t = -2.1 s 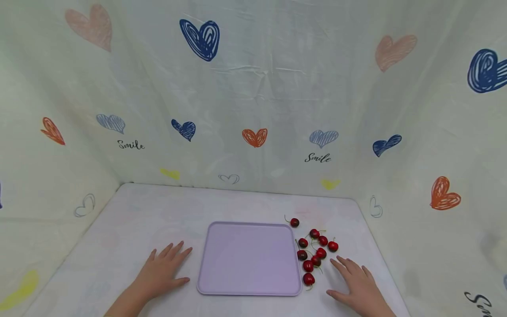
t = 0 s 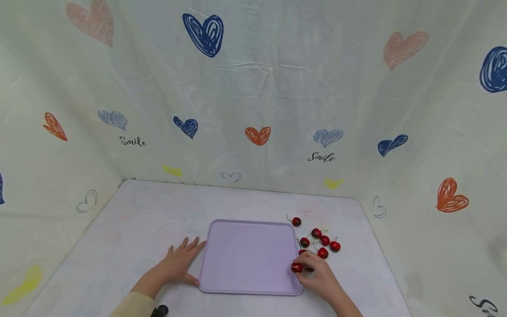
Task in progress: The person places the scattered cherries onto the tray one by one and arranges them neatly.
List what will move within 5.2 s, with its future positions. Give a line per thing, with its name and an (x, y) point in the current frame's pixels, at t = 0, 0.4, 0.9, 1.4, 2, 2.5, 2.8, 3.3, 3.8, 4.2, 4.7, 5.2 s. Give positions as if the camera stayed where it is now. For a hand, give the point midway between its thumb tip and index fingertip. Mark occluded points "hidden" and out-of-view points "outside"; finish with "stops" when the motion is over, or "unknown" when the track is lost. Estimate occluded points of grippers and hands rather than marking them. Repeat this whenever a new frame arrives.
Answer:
red cherry: (296, 268) (279, 260) (260, 254) (244, 250) (228, 239) (223, 233) stops
right hand: (292, 273) (274, 265) (256, 257) (241, 254) (224, 245) (219, 236) (217, 235) (217, 234) (216, 233) (217, 233) (225, 234) (243, 243)

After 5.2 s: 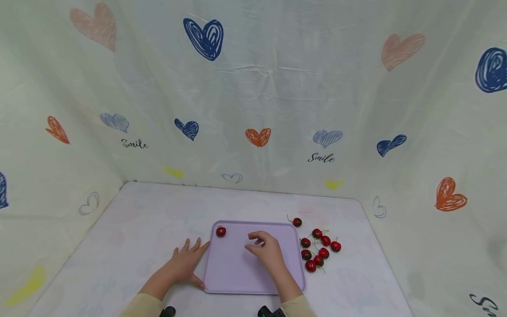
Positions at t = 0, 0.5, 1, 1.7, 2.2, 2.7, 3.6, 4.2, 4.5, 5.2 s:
red cherry: (311, 265) (311, 265) (310, 265) (310, 265) (311, 267) (312, 266) (273, 247) (250, 240) (244, 237) (237, 236)
right hand: (244, 244) (272, 257) (295, 264) (309, 267) (309, 269) (308, 267) (268, 249) (244, 242) (238, 240) (232, 239)

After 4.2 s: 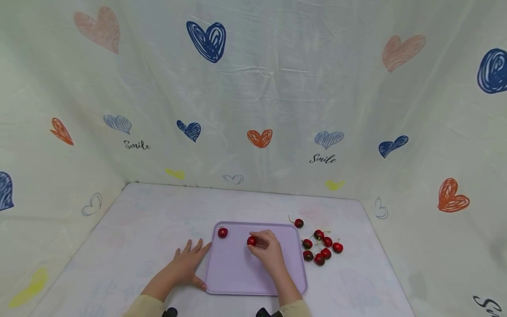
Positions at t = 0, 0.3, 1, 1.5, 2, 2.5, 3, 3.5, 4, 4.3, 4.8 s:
red cherry: (252, 241) (246, 238) (238, 236) stops
right hand: (246, 243) (240, 240) (234, 240) (233, 239) (234, 238) (236, 237) (236, 237) (237, 237) (242, 235) (252, 236) (276, 242)

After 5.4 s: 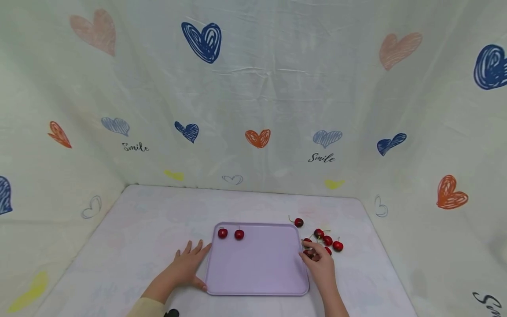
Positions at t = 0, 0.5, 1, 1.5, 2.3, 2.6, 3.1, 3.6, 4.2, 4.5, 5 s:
dark red cherry: (319, 258) (319, 258) (320, 258) (320, 258) (309, 251) (300, 249) (283, 244) (268, 241) (257, 239) stops
right hand: (301, 250) (316, 256) (317, 259) (317, 259) (304, 251) (296, 250) (278, 247) (263, 244) (253, 243) stops

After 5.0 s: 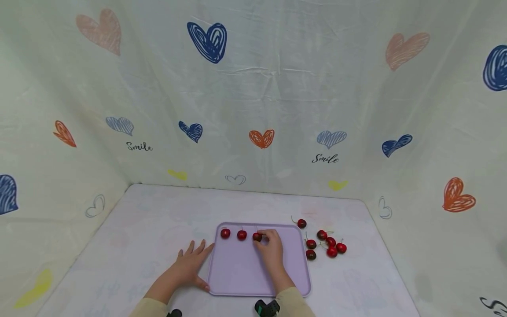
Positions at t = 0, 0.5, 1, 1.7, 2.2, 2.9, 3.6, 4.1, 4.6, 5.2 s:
red cherry: (332, 252) (332, 252) (332, 252) (332, 252) (332, 252) (332, 252) (332, 252) (329, 256) (327, 253) (311, 247)
right hand: (253, 241) (253, 240) (253, 239) (254, 238) (271, 237) (309, 242) (324, 250) (324, 255) (323, 252) (304, 245)

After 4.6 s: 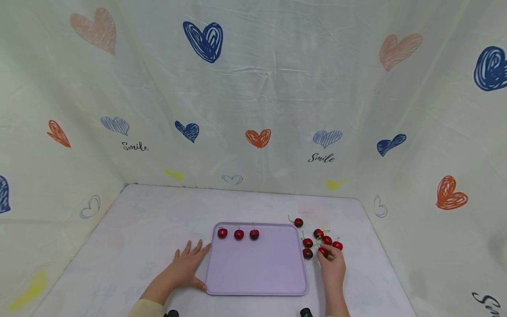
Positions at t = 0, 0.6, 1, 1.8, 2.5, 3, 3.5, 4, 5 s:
red cherry: (323, 252) (307, 245) (294, 240) (277, 235) (268, 236) stops
right hand: (319, 250) (301, 244) (289, 241) (273, 239) (265, 239) (266, 238) (267, 237) (267, 237) (271, 236)

